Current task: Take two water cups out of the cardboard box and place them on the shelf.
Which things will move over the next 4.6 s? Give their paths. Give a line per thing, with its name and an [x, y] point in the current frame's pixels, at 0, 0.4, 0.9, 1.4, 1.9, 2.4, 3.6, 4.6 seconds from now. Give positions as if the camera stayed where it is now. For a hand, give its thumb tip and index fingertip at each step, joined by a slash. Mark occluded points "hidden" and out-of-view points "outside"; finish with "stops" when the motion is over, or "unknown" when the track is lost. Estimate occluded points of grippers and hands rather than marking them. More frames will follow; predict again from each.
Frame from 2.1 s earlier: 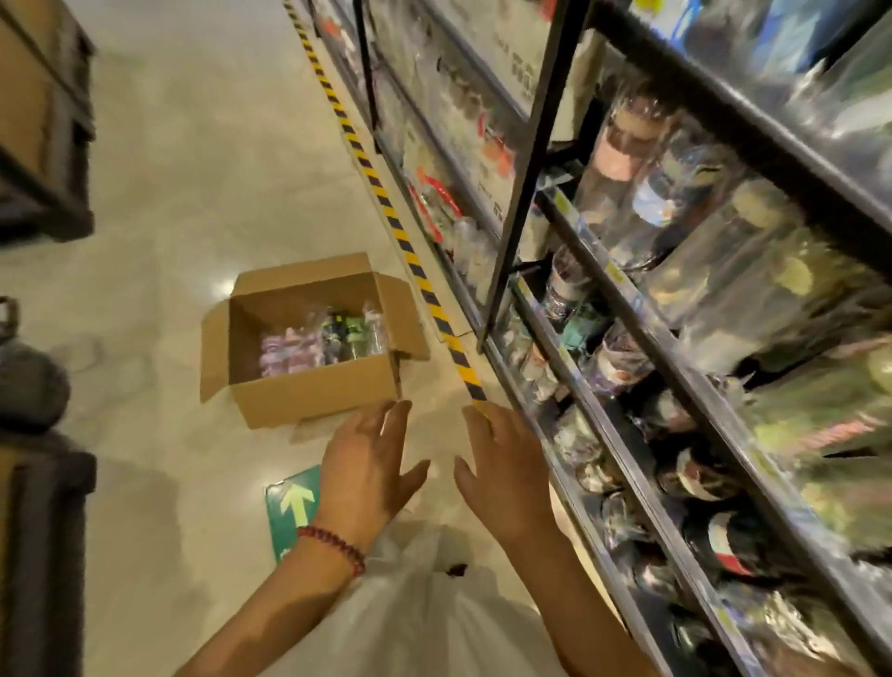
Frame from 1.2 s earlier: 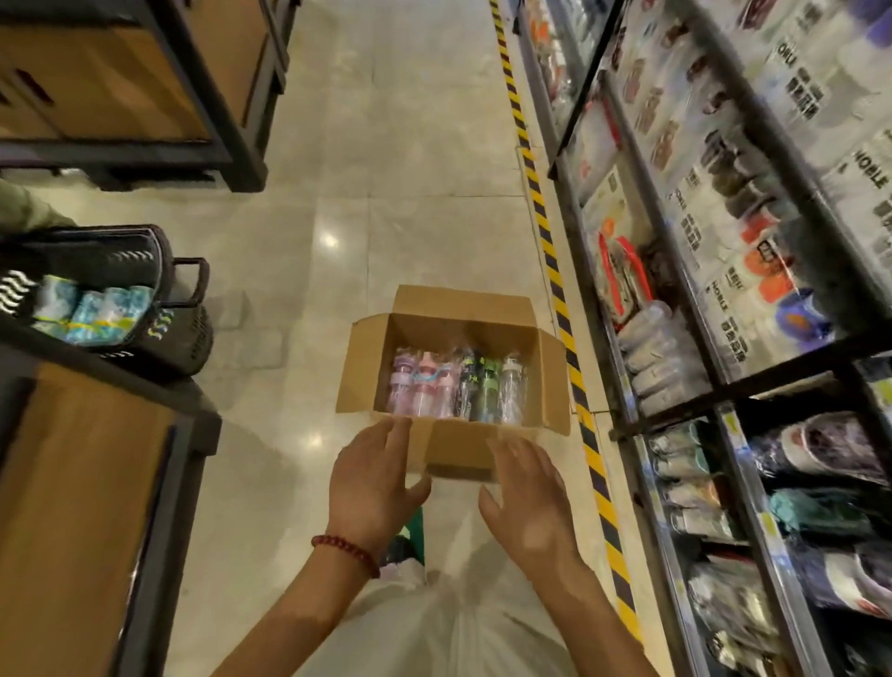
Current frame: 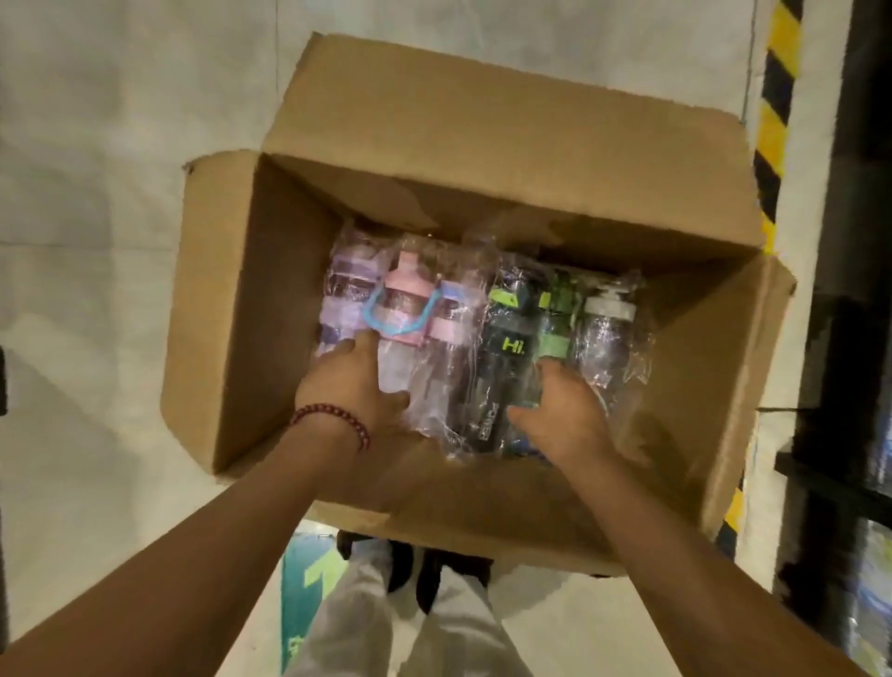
pink bottle with blue handle: [401, 332] [401, 332] [411, 348] [368, 335] hidden hidden hidden hidden
black bottle with lime latch: [502, 356] [502, 356] [505, 357] [528, 371] hidden hidden hidden hidden
left hand: [409, 388]/[375, 333] [420, 373]/[376, 343] [438, 365]/[389, 344] [420, 374]/[362, 308] unknown
right hand: [507, 406]/[533, 370] [457, 361]/[523, 351] [470, 358]/[522, 347] [473, 380]/[556, 345] unknown

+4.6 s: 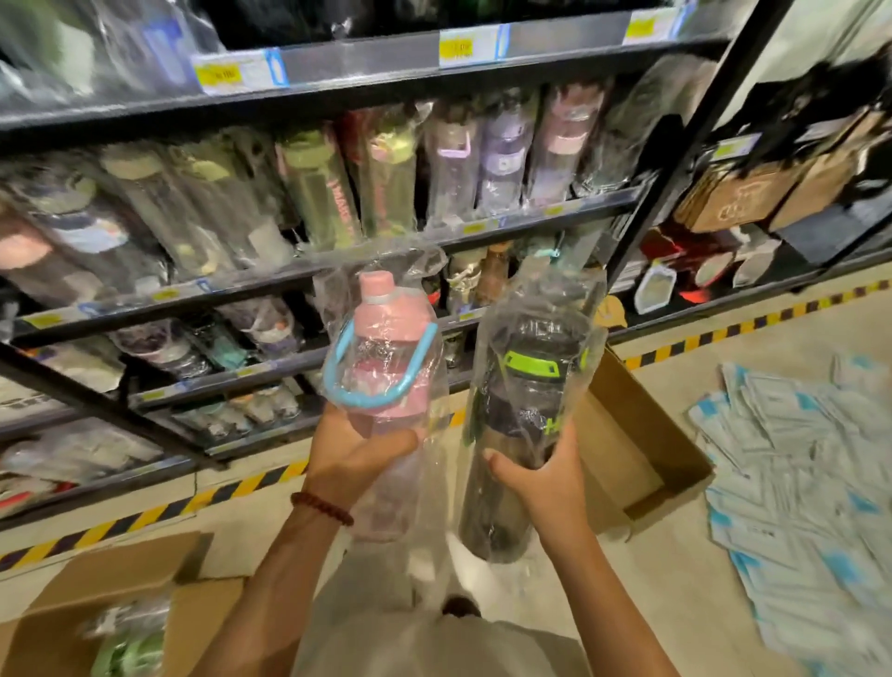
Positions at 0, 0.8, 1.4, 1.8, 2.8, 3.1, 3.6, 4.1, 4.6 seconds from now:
pink bottle with blue handle: [386, 398] outside outside outside outside outside outside outside outside
black bottle with lime latch: [519, 426] [521, 16] outside outside outside outside outside outside outside
left hand: [421, 436]/[395, 376] outside outside outside outside outside outside outside outside
right hand: [478, 449]/[536, 397] outside outside outside outside outside outside outside outside

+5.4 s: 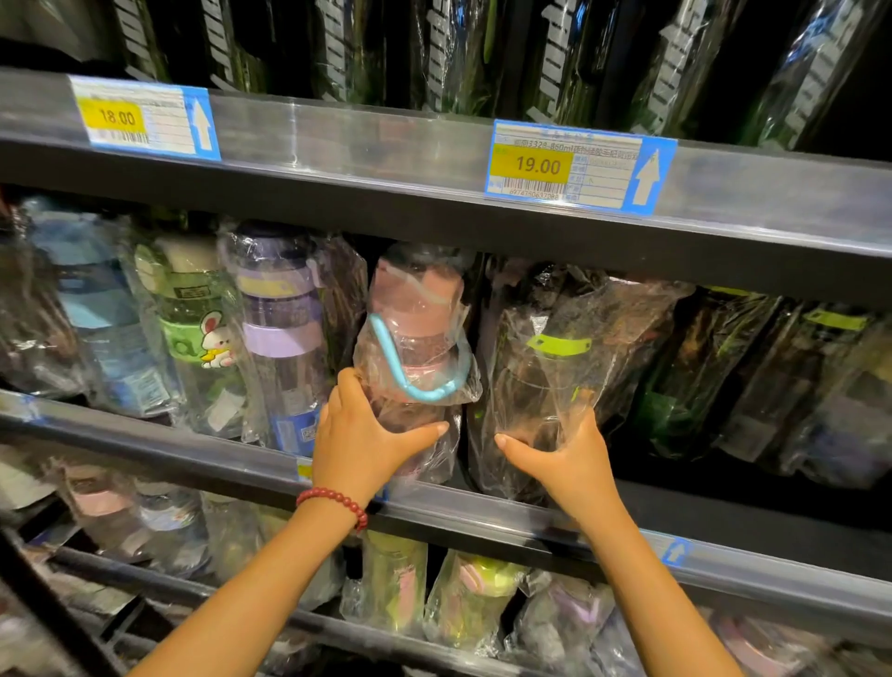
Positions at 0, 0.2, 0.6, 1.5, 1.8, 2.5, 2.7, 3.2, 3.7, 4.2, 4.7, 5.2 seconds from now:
left hand: [449, 427]/[376, 382] [434, 444]/[390, 384] [445, 424]/[378, 400] [450, 431]/[387, 394] [440, 437]/[392, 394] outside/[321, 636] outside outside unknown
right hand: [496, 433]/[546, 393] [495, 440]/[538, 402] [491, 443]/[533, 400] [490, 448]/[524, 407] [500, 450]/[541, 407] outside/[415, 617] outside outside unknown

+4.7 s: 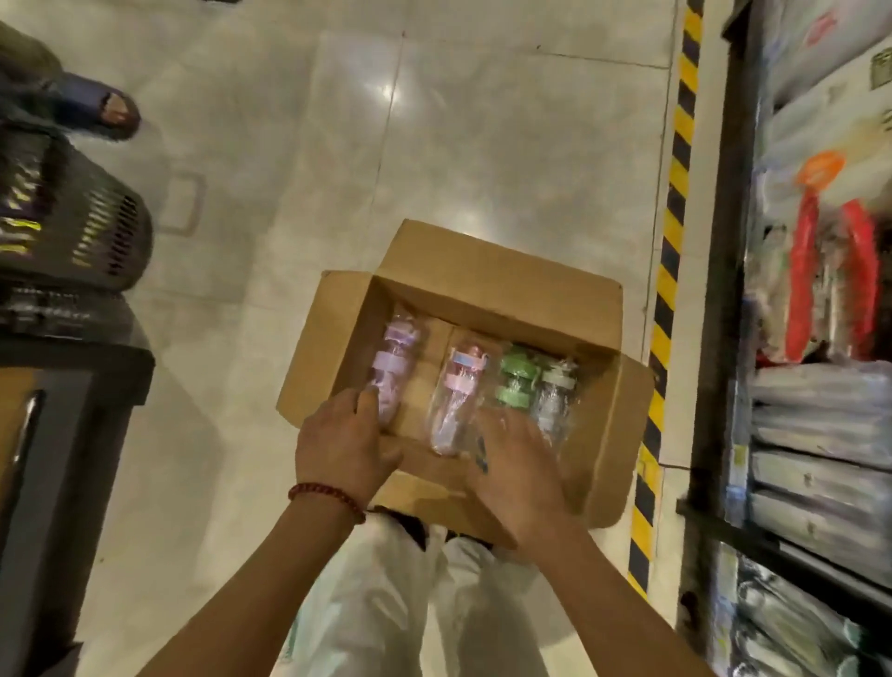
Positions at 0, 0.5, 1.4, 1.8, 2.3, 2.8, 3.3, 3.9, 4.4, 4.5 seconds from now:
clear bottle with lavender bands: [392, 367] [392, 367] [406, 378] [407, 366] [437, 359] hidden hidden hidden hidden hidden
pink bottle with blue latch: [457, 398] [457, 398] [461, 397] [494, 389] [650, 433] hidden hidden hidden hidden hidden
left hand: [396, 461]/[374, 413] [406, 395]/[378, 362] [422, 392]/[392, 371] [432, 388]/[391, 359] [567, 432]/[462, 283] unknown
right hand: [469, 448]/[473, 400] [444, 413]/[467, 394] [442, 401]/[473, 390] [460, 392]/[511, 371] [570, 471]/[683, 378] unknown

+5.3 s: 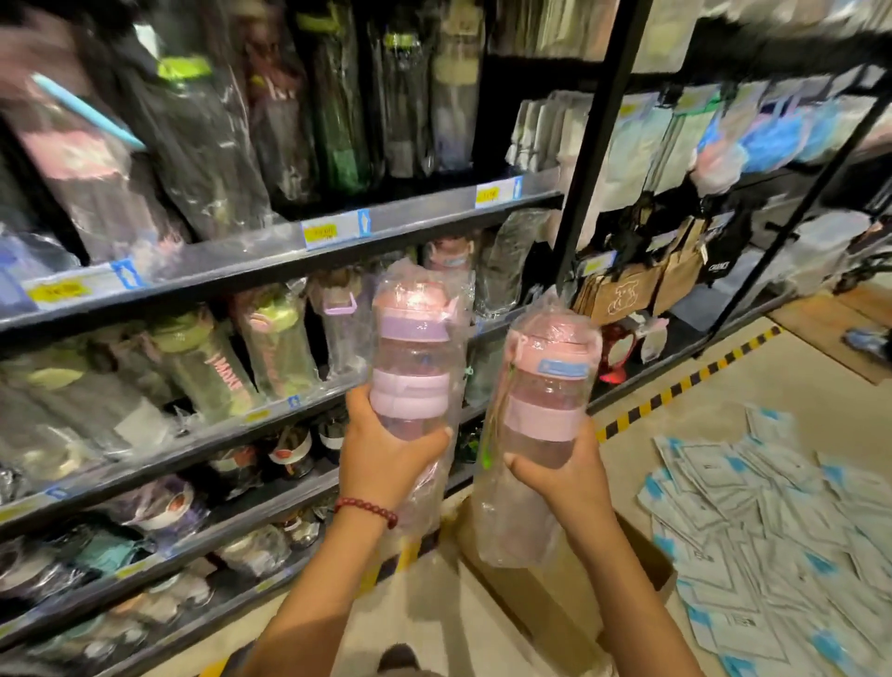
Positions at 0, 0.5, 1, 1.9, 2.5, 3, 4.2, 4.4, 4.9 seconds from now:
clear bottle with lavender bands: [411, 398] [382, 198] [360, 124] [336, 104] [327, 108] [321, 114] [303, 122] [303, 120] [310, 110]
pink bottle with blue latch: [537, 433] [474, 201] [464, 113] [442, 87] [403, 96] [397, 102] [374, 104] stops
left hand: [456, 431]/[390, 389] [423, 221]/[374, 206] [395, 124]/[341, 138] [360, 129]/[309, 116] [358, 150]/[300, 131] [361, 177]/[296, 147] [337, 187]/[266, 154] [337, 186]/[262, 148] [340, 321]/[289, 287]
right hand: [503, 456]/[551, 399] [448, 229]/[478, 202] [437, 125]/[448, 126] [408, 116]/[436, 103] [375, 147]/[405, 123] [375, 162]/[401, 144] [364, 182]/[386, 162] [365, 178]/[385, 158] [376, 288]/[360, 251]

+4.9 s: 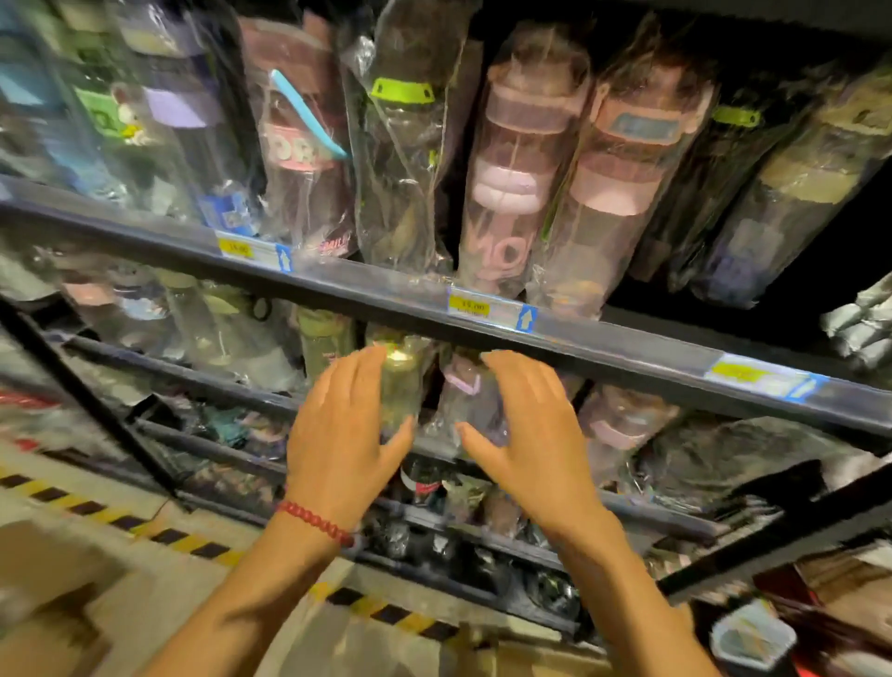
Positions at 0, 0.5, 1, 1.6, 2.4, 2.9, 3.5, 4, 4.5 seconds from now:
clear bottle with grey lid: hidden [1, 620] [1, 620] [1, 620] [1, 620] [10, 632] outside outside outside
left hand: [408, 421]/[380, 354] outside outside outside outside outside outside outside outside
right hand: [458, 419]/[480, 359] outside/[84, 647] outside outside outside outside/[29, 610] outside outside outside

